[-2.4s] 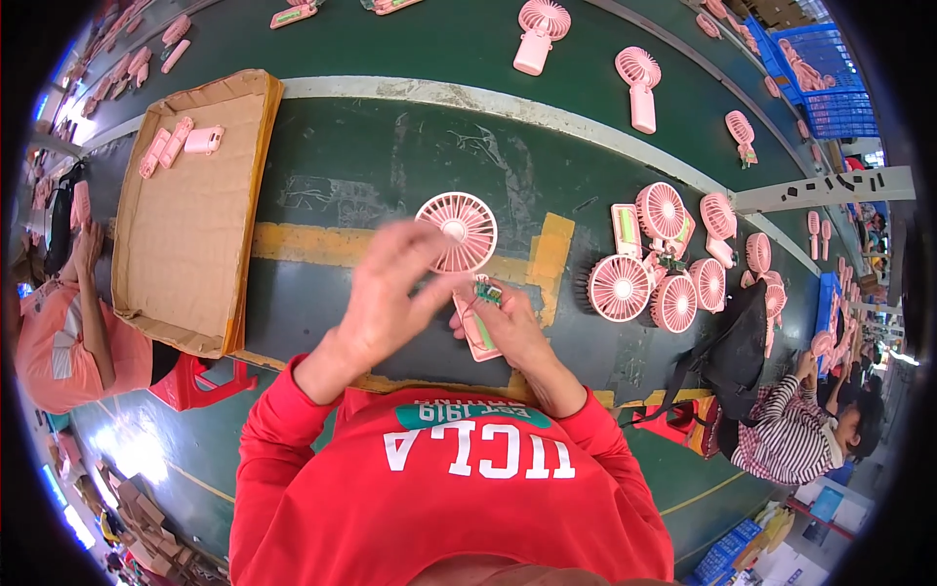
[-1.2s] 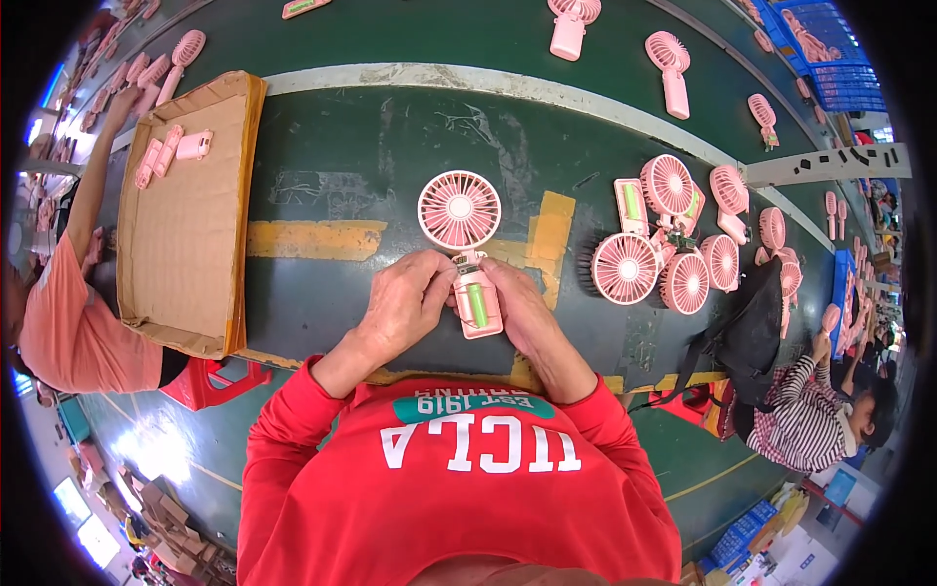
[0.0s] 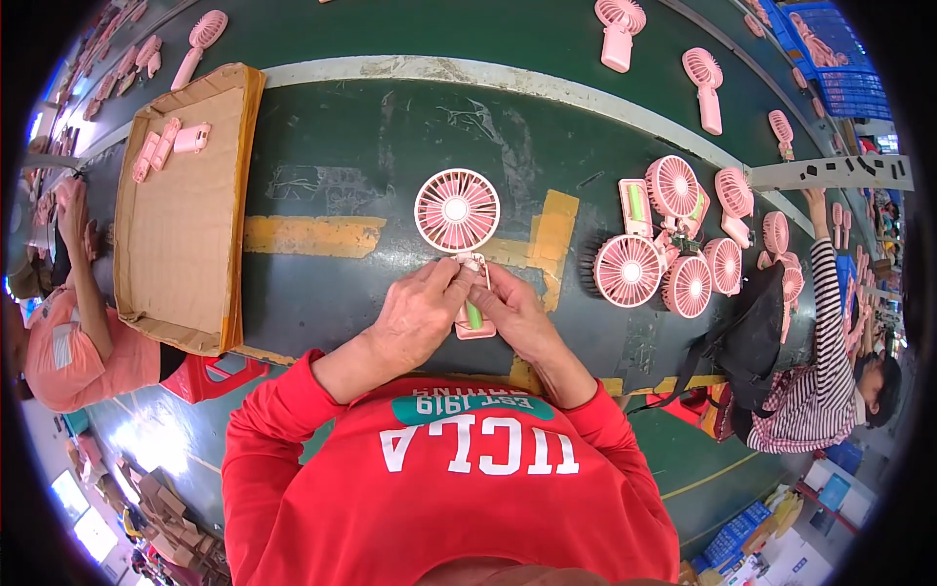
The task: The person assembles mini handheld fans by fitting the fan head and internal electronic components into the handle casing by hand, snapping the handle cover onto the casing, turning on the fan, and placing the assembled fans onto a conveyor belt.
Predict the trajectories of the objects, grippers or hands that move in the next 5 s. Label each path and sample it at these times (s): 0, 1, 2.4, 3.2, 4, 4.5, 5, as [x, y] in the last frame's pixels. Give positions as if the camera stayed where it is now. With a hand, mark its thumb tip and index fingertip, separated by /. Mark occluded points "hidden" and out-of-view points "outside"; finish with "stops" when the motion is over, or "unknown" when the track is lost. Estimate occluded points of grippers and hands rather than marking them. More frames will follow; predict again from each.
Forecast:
pink round fan head: [457, 209] [461, 209] [483, 206] [477, 201] [469, 208] [464, 211] [495, 198]
pink handle cover: [192, 138] [192, 138] [202, 143] [420, 273] [459, 290] [457, 290] [464, 287]
left hand: [453, 301]/[470, 271] [436, 292]/[449, 279] [214, 144]/[208, 134] [423, 297]/[406, 251] [459, 317]/[425, 268] [453, 328]/[428, 273] [474, 306]/[460, 300]
right hand: [469, 289]/[458, 264] [483, 260]/[463, 259] [497, 256]/[479, 254] [482, 260]/[461, 254] [467, 300]/[448, 254] [453, 292]/[458, 249] [484, 275]/[469, 243]

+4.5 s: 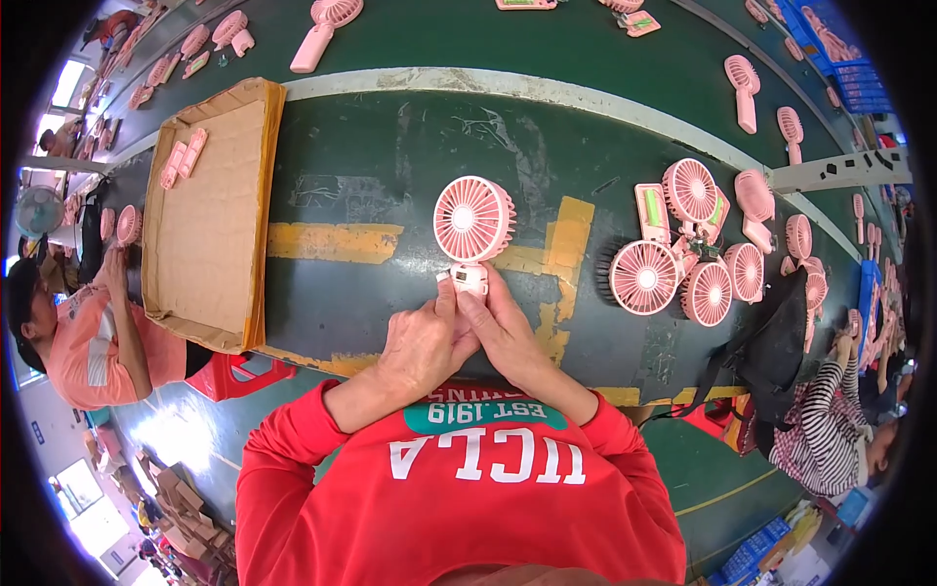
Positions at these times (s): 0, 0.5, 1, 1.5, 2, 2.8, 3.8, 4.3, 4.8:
pink round fan head: [474, 218] [503, 205] [531, 219] [522, 204] [518, 88] outside stops
pink handle casing with green battery: [467, 302] [474, 296] [486, 302] [485, 290] [456, 148] [510, 27] stops
pink handle cover: [467, 296] [471, 294] [481, 302] [481, 289] [454, 147] [510, 27] stops
pink round fan head: outside outside outside outside outside outside [365, 253] [345, 310] [370, 262]
pink handle casing with green battery: [524, 3] [524, 3] [524, 3] [524, 3] [524, 3] [616, 24] [486, 305] [507, 290] [475, 313]
left hand: [467, 334]/[443, 279] [486, 312]/[474, 306] [495, 327]/[481, 314] [494, 309]/[493, 313] [461, 169]/[457, 159] [494, 85]/[482, 61] [418, 228]/[407, 181] [359, 321]/[354, 263] [371, 250]/[376, 193]
right hand: [465, 297]/[473, 256] [496, 282]/[482, 250] [499, 288]/[492, 256] [498, 274]/[489, 247] [565, 200]/[566, 174] [612, 14]/[644, 32] [462, 300]/[461, 287] [485, 290]/[485, 271] [449, 298]/[445, 308]

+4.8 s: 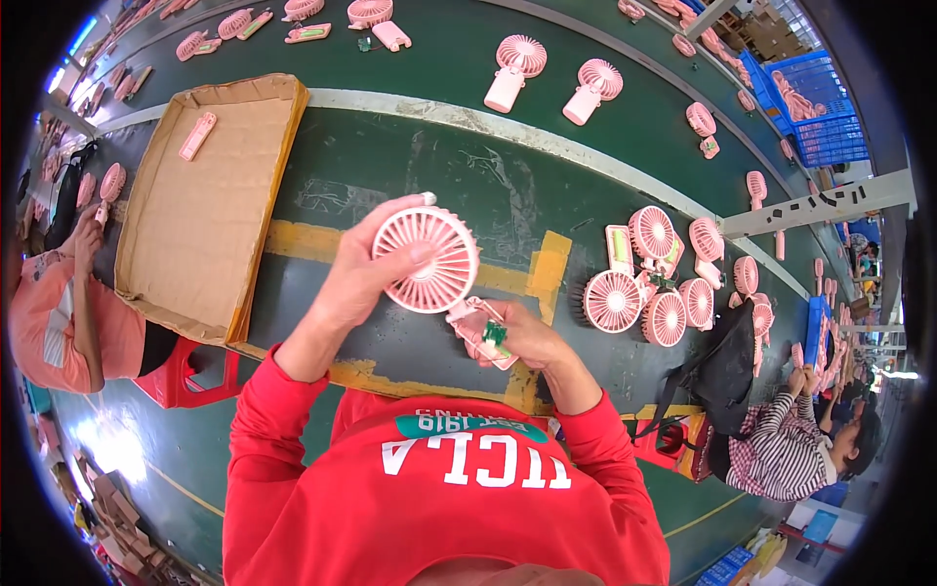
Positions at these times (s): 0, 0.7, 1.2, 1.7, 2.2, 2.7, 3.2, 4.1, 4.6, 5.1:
pink round fan head: [426, 259] [443, 259] [450, 239] [453, 235] stops
pink handle casing with green battery: [483, 333] [482, 332] [468, 317] [468, 310] stops
left hand: [425, 249]/[424, 203] [453, 251]/[444, 211] [459, 299]/[459, 287] [444, 300]/[445, 283] [441, 299]/[440, 294] [440, 296]/[440, 291] [444, 305]/[459, 284] [448, 305]/[461, 284] [449, 295]/[457, 280] [444, 315]/[450, 304]
right hand: [467, 313]/[457, 325] [463, 326]/[455, 314] [464, 292]/[450, 294] [475, 285]/[452, 294] [481, 277]/[454, 291] [477, 284]/[453, 290] [477, 291]/[455, 291] [459, 308]/[450, 288] [467, 287]/[451, 292] [473, 282]/[460, 283]

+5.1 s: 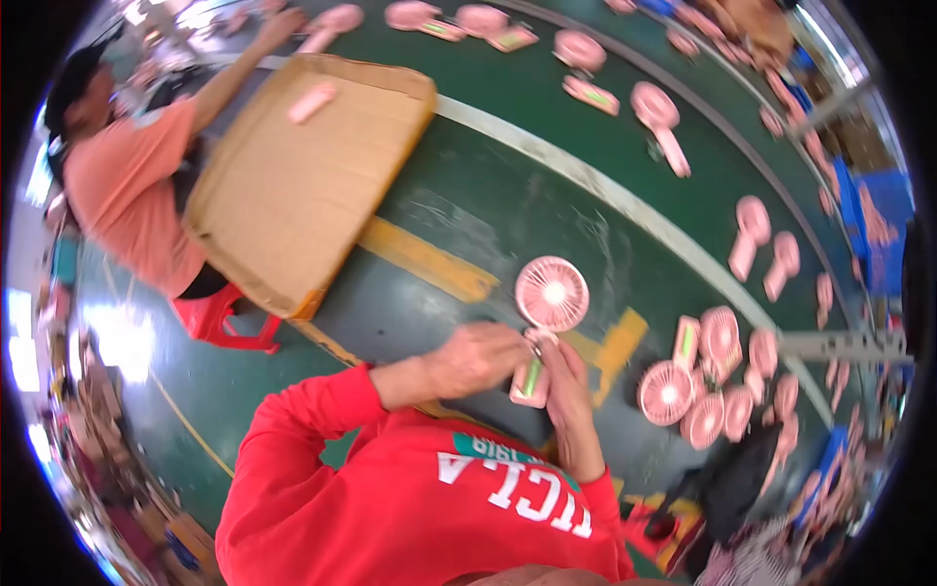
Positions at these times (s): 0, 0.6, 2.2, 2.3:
pink round fan head: [552, 293] [561, 296] [668, 310] [668, 310]
pink handle casing with green battery: [533, 372] [534, 369] [635, 382] [635, 382]
left hand: [510, 365]/[520, 357] [514, 378]/[526, 362] [433, 356]/[444, 340] [432, 356]/[442, 340]
right hand: [545, 340]/[532, 335] [552, 337]/[538, 330] [335, 569]/[320, 554] [347, 559]/[324, 541]

